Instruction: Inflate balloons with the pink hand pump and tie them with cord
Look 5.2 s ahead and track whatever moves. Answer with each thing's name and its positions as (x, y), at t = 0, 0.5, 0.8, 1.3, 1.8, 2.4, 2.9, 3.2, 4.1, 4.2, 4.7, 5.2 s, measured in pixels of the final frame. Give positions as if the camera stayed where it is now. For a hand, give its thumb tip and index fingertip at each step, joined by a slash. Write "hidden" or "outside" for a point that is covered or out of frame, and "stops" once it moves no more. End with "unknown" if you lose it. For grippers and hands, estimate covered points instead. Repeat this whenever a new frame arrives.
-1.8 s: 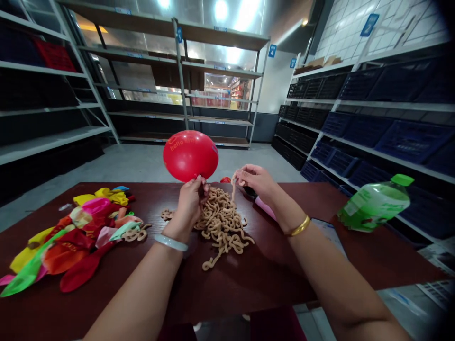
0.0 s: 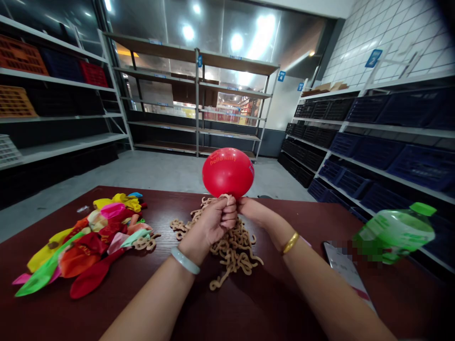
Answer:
red Hello Kitty balloon: (228, 173) (223, 167) (237, 175) (240, 173) (239, 175) (240, 178) (240, 175) (241, 178) (241, 174) stops
short beige cord: (232, 200) (229, 198) (227, 201) (239, 214) (240, 213) (242, 212) stops
left hand: (236, 200)/(227, 206) (232, 199)/(225, 203) (231, 197)/(226, 205) (237, 207)/(240, 209) (234, 208)/(236, 210) (236, 211)/(241, 213) (237, 207)/(239, 212) (238, 209)/(240, 214) (238, 208)/(241, 211) (237, 208)/(240, 212) (239, 206)/(240, 211) (241, 208)/(244, 212)
right hand: (229, 204)/(228, 207) (229, 202)/(225, 201) (235, 203)/(234, 208) (242, 207)/(237, 210) (246, 206)/(242, 205) (249, 205)/(245, 207) (248, 204)/(244, 204) (249, 205)/(246, 207) (248, 205)/(246, 206) (248, 206)/(246, 207) (249, 204)/(246, 206) (251, 206)/(249, 208)

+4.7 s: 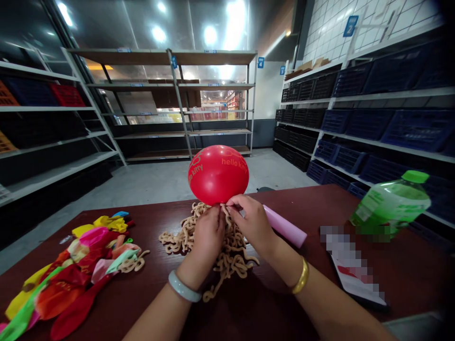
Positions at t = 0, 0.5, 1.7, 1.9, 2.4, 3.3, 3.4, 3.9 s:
left hand: (222, 210)/(225, 215) (226, 211)/(230, 215) (225, 212)/(229, 217) (226, 211)/(231, 214) (226, 214)/(231, 216) (228, 211)/(234, 211) stops

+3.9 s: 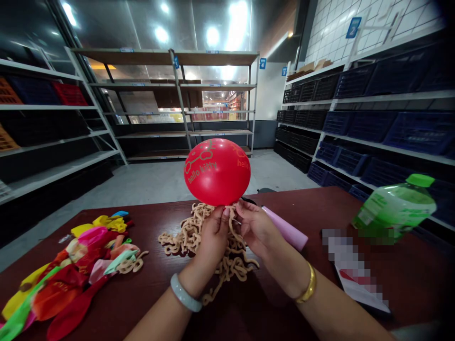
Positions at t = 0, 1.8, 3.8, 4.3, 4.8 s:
plain red balloon: (70, 317) (70, 317) (70, 317) (127, 224) (219, 199)
short beige cord: (232, 212) (244, 218) hidden hidden hidden
left hand: (229, 211)/(235, 213) (239, 214)/(235, 225) unknown
right hand: (234, 205)/(234, 204) (238, 199)/(239, 201) (101, 290)/(99, 300) (136, 224)/(144, 225) (225, 203)/(224, 205)

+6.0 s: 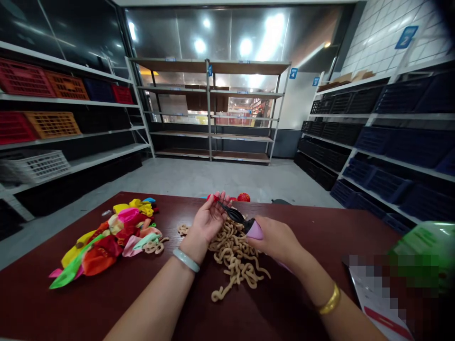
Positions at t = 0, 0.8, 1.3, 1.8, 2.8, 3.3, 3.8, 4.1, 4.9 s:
plain red balloon: (213, 198) (221, 199) (220, 192) (222, 192) (189, 185) (168, 184) (200, 190) (171, 184) (197, 190)
pink hand pump: (257, 234) (265, 237) (269, 250) (271, 247) (246, 228) (256, 223) (249, 227) stops
left hand: (214, 196)/(217, 195) (234, 200)/(238, 202) (226, 195)/(231, 194) (234, 200)/(238, 199) (206, 188)/(207, 193) (185, 182)/(189, 188) (225, 198)/(224, 203) (199, 187)/(198, 193) (225, 198)/(225, 204)
right hand: (249, 238)/(254, 229) (250, 236)/(253, 226) (247, 238)/(243, 231) (249, 238)/(244, 228) (245, 238)/(249, 222) (258, 233)/(261, 223) (250, 237)/(254, 227) stops

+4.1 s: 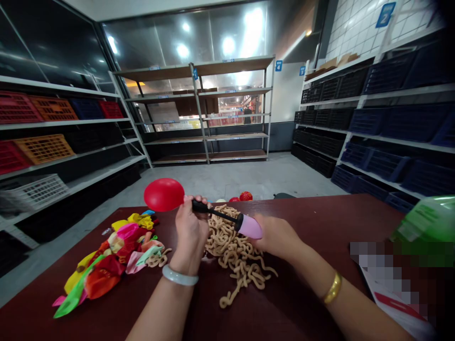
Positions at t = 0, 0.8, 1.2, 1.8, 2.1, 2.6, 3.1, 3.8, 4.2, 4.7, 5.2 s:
plain red balloon: (164, 195) (192, 198) (148, 196) (189, 199) (153, 196) (189, 198) (152, 198) (187, 195) (144, 198) (182, 197) (138, 199)
pink hand pump: (251, 227) (253, 227) (257, 225) (252, 229) (259, 224) (256, 227) (257, 226) (255, 228) (260, 224) (255, 228) (262, 221)
left hand: (194, 195)/(194, 200) (221, 203)/(222, 208) (181, 193)/(182, 199) (222, 203)/(221, 209) (189, 194)/(190, 200) (223, 204)/(221, 209) (187, 196)/(189, 201) (224, 205)/(221, 210) (185, 196)/(186, 200) (224, 207)/(224, 211) (187, 196)/(187, 199)
right hand: (253, 237)/(255, 226) (250, 237)/(255, 226) (257, 235)/(260, 224) (251, 237)/(255, 227) (258, 232)/(262, 223) (256, 236)/(260, 223) (257, 234)/(261, 225) (253, 237)/(258, 226) (259, 233)/(264, 222) (254, 237)/(258, 225) (260, 229)/(265, 219)

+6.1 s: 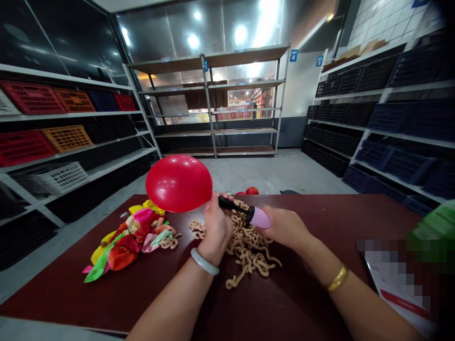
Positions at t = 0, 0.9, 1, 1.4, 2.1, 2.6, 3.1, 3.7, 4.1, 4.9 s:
plain red balloon: (179, 184) (195, 181) (191, 188) (198, 184) (187, 167) (209, 163) (188, 165) (200, 171) (213, 172) (216, 171)
pink hand pump: (261, 218) (263, 219) (261, 219) (260, 223) (294, 229) (300, 236) stops
short beige cord: hidden hidden hidden hidden hidden hidden (245, 201) (236, 197) (234, 201) (235, 196)
left hand: (219, 191)/(219, 196) (233, 196)/(234, 201) (233, 196)/(233, 200) (231, 197)/(233, 200) (215, 190)/(213, 196) (215, 191)/(213, 198) (220, 188)/(217, 193) (226, 190)/(226, 196) (233, 197)/(234, 198) (238, 197)/(231, 203)
right hand: (259, 226)/(264, 217) (260, 230)/(263, 216) (259, 230)/(257, 209) (260, 230)/(248, 208) (276, 215)/(280, 201) (275, 212)/(271, 202) (244, 198)/(245, 202) (238, 191)/(237, 197) (234, 195)/(238, 197) (239, 189)/(241, 189)

